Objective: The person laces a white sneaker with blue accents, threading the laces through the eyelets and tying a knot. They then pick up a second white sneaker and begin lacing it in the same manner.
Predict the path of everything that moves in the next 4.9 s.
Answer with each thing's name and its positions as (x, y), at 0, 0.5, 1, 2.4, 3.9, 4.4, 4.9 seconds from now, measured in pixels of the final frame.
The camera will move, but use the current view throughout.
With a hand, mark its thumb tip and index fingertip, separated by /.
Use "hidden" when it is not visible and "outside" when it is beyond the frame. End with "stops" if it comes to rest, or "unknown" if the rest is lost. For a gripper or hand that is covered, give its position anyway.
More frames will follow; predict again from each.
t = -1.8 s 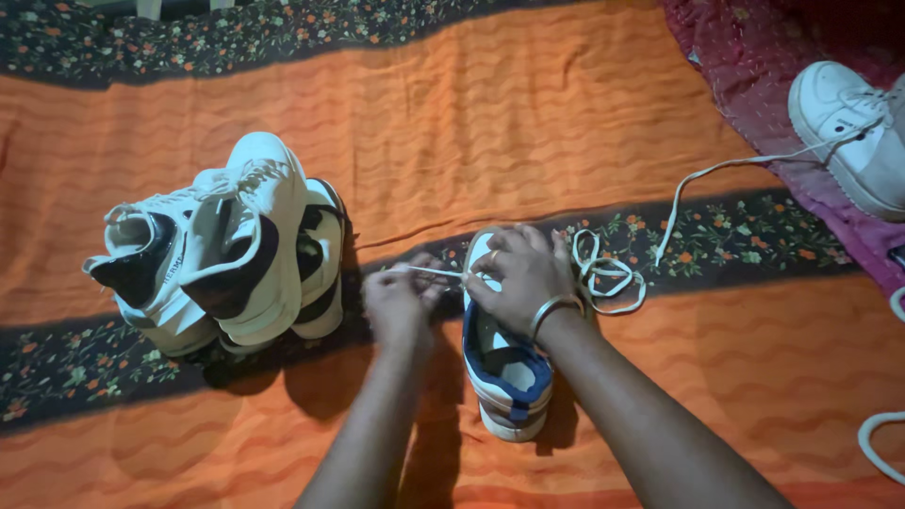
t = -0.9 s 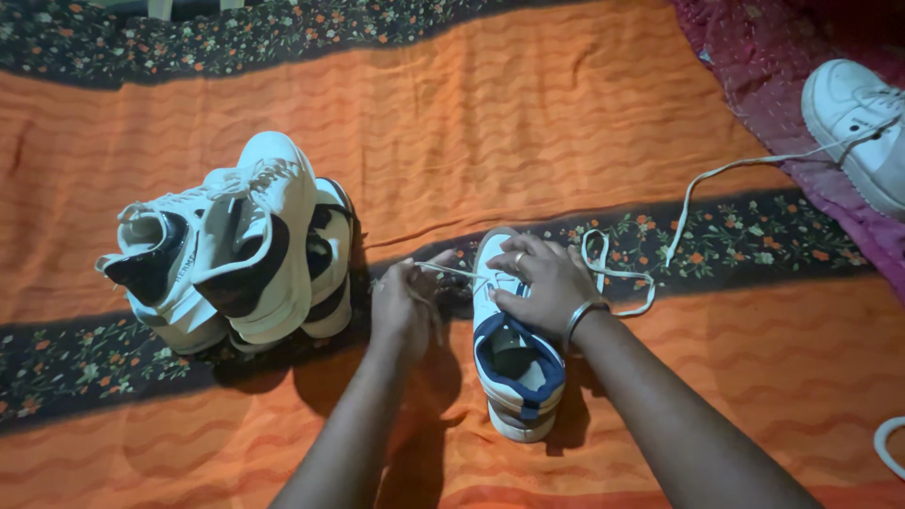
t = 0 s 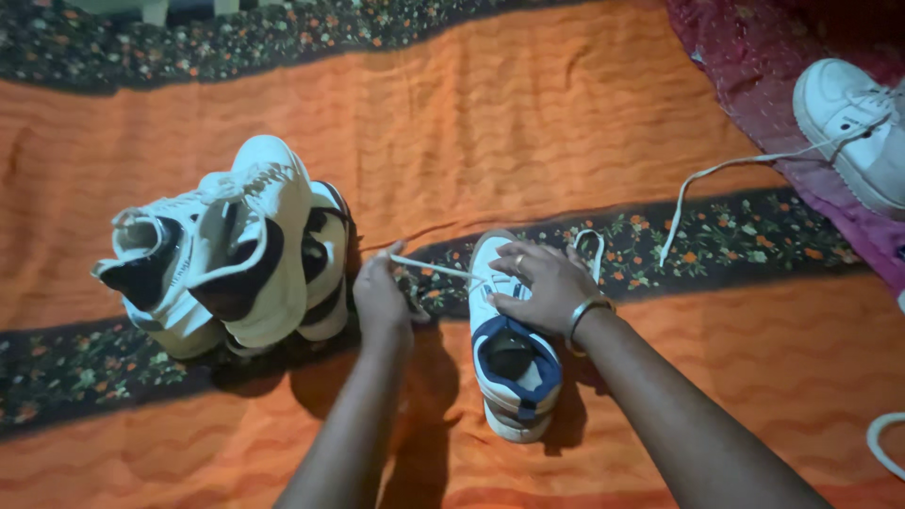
white shoelace: (478, 277) (484, 282) (479, 273) (517, 271) stops
left hand: (382, 260)/(403, 253) (466, 278)/(433, 233) (409, 256)/(400, 247) (491, 268)/(464, 252) (465, 280)/(480, 297) (467, 289)/(473, 282) (471, 282)/(481, 279)
right hand: (496, 303)/(497, 267) (494, 303)/(497, 270) (512, 286)/(524, 261) (554, 265)/(552, 267) (609, 249)/(631, 246) (562, 280)/(557, 275) (554, 259)/(555, 255)

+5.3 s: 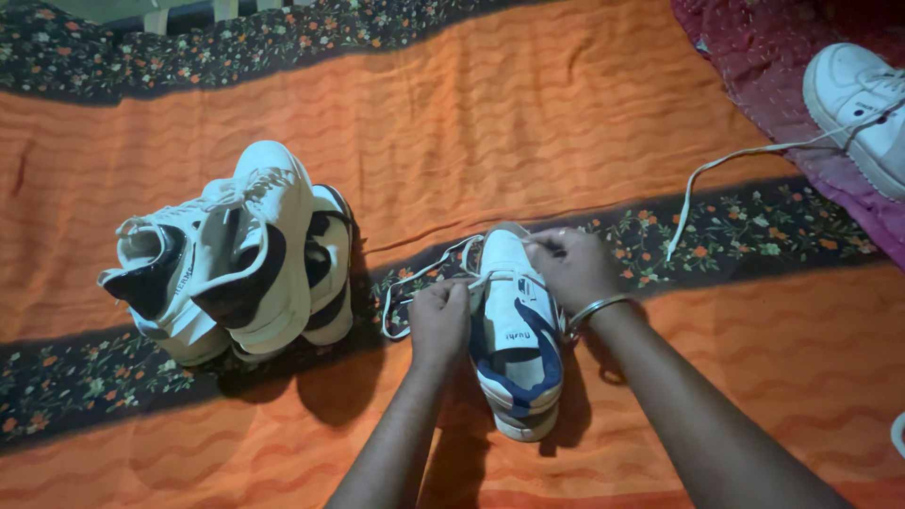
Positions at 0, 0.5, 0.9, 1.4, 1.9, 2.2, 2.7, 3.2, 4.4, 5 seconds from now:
white shoelace: (502, 277) (481, 279) (479, 279) (477, 279) (478, 283) (480, 282) (474, 284) (478, 281) (486, 279) (528, 282)
left hand: (458, 286)/(472, 281) (454, 286)/(473, 280) (456, 287)/(472, 281) (470, 282)/(475, 281) (397, 275)/(407, 278) (464, 283)/(460, 277) (369, 276)/(374, 287) (428, 274)/(422, 292) (443, 280)/(440, 283) (518, 288)/(517, 277)
right hand: (530, 250)/(532, 242) (494, 295)/(496, 286) (488, 291)/(495, 286) (488, 286)/(492, 280) (497, 314)/(535, 245) (500, 325)/(537, 250) (501, 320)/(534, 253) (505, 321)/(535, 254) (503, 308)/(538, 258) (564, 280)/(555, 292)

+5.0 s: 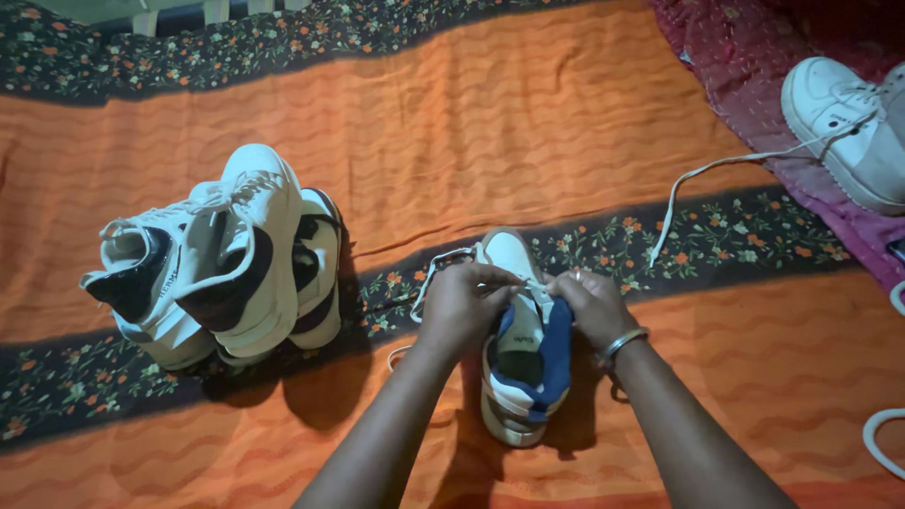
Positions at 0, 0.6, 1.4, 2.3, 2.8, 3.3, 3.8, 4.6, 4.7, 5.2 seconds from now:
white shoelace: (523, 286) (526, 287) (522, 284) (508, 287) (499, 288) (505, 289) stops
left hand: (514, 291)/(513, 281) (518, 294)/(514, 287) (518, 293)/(498, 263) (512, 338)/(479, 309) (475, 357)/(461, 300) (470, 358)/(461, 303) (465, 357)/(463, 305) (466, 309)/(470, 293) (461, 307)/(468, 304) (462, 307)/(460, 288)
right hand: (558, 284)/(549, 296) (557, 284)/(547, 297) (541, 286)/(529, 279) (535, 273)/(534, 294) (528, 284)/(533, 277) (535, 282)/(532, 284) (544, 279)/(540, 282) (555, 276)/(546, 290) (622, 271)/(598, 284) (595, 280)/(587, 282)

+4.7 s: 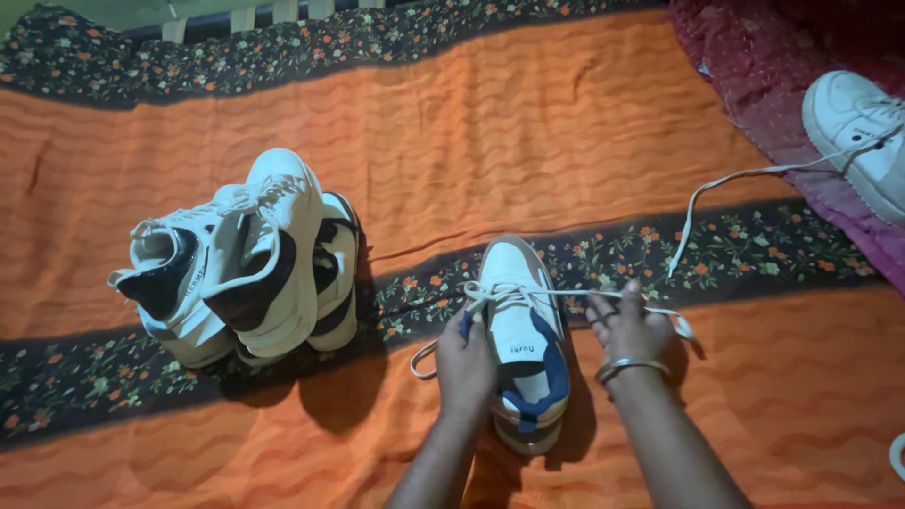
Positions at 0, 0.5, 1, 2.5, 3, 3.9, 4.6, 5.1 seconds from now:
white shoelace: (526, 293) (525, 294) (524, 297) (489, 300) (489, 300) (497, 299) (504, 293) (504, 292)
left hand: (477, 313)/(484, 309) (478, 312)/(476, 293) (480, 316)/(487, 309) (478, 312)/(475, 303) (481, 315)/(478, 304) (441, 296)/(461, 300) (437, 314)/(425, 334) (418, 289)/(430, 314)
right hand: (639, 279)/(614, 292) (611, 288)/(603, 289) (604, 304)/(600, 321) (499, 315)/(498, 304) (494, 319)/(503, 313) (515, 342)/(537, 268) (543, 336)/(565, 273) (547, 334)/(557, 283)

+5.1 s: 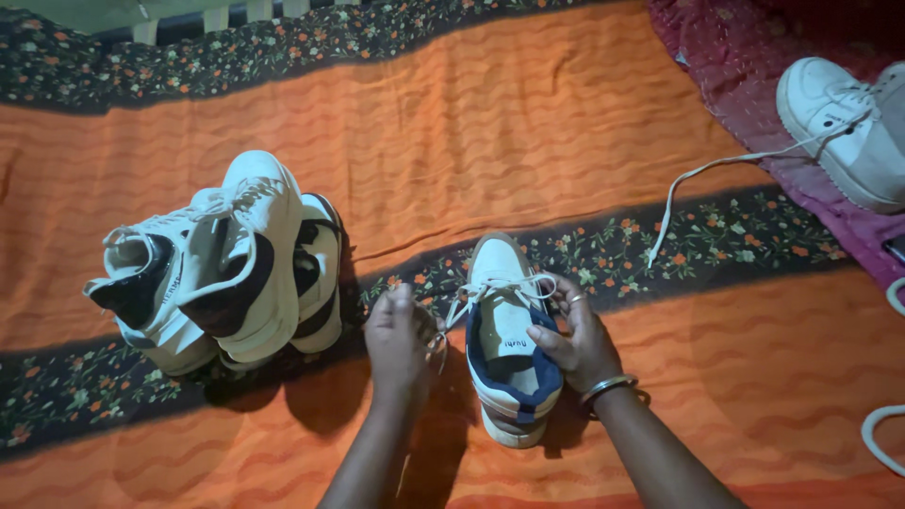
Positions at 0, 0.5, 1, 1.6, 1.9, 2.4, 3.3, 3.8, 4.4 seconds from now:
white shoelace: (488, 288) (484, 294) (478, 296) (482, 294) (481, 295) (480, 297) (481, 294) (527, 293) (530, 299)
left hand: (401, 289)/(414, 313) (429, 311)/(420, 320) (398, 317)/(399, 328) (443, 342)/(433, 342) (448, 357)/(430, 321) (447, 354)/(448, 355) (411, 312)/(411, 314) (523, 293)/(515, 283) (528, 306)/(524, 297)
right hand: (532, 329)/(542, 277) (538, 328)/(540, 281) (542, 328)/(540, 282) (546, 325)/(542, 280) (545, 326)/(541, 283) (547, 323)/(545, 293) (554, 320)/(543, 304) (562, 314)/(542, 288) (559, 315)/(541, 286)

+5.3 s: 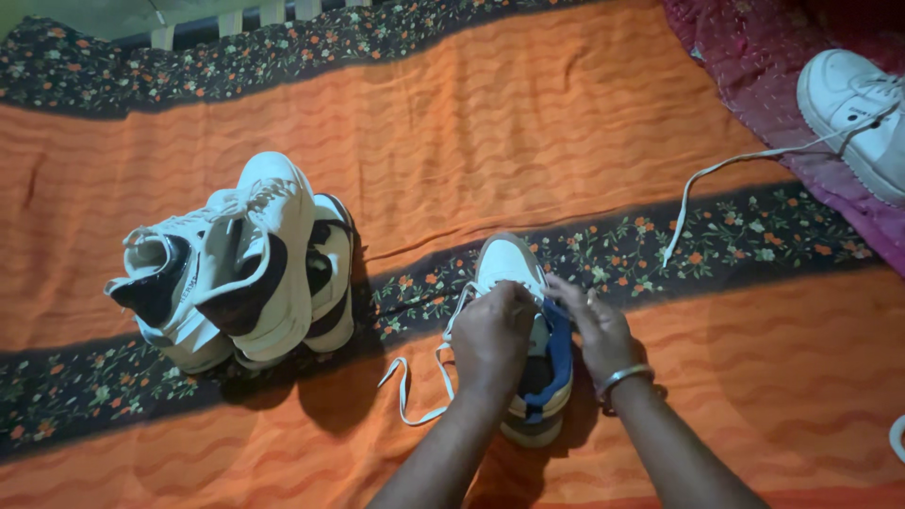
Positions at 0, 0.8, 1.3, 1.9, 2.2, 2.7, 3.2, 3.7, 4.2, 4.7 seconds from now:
white shoelace: (530, 290) (516, 290) (512, 291) (514, 294) (513, 296) (518, 296) (520, 293) (497, 289) (487, 297) (487, 301)
left hand: (530, 302)/(524, 300) (504, 322)/(477, 336) (495, 319)/(474, 311) (491, 325)/(480, 325) (483, 325)/(482, 321) (480, 326)/(481, 317) (483, 320)/(476, 307) (466, 320)/(479, 310) (468, 323)/(479, 312) (419, 317)/(442, 317)
right hand: (582, 292)/(546, 291) (545, 285)/(544, 277) (541, 284)/(542, 280) (561, 282)/(552, 282) (557, 295)/(546, 293) (604, 305)/(592, 316) (613, 261)/(640, 243) (520, 277)/(520, 267) (490, 319)/(492, 311) (532, 315)/(549, 295)

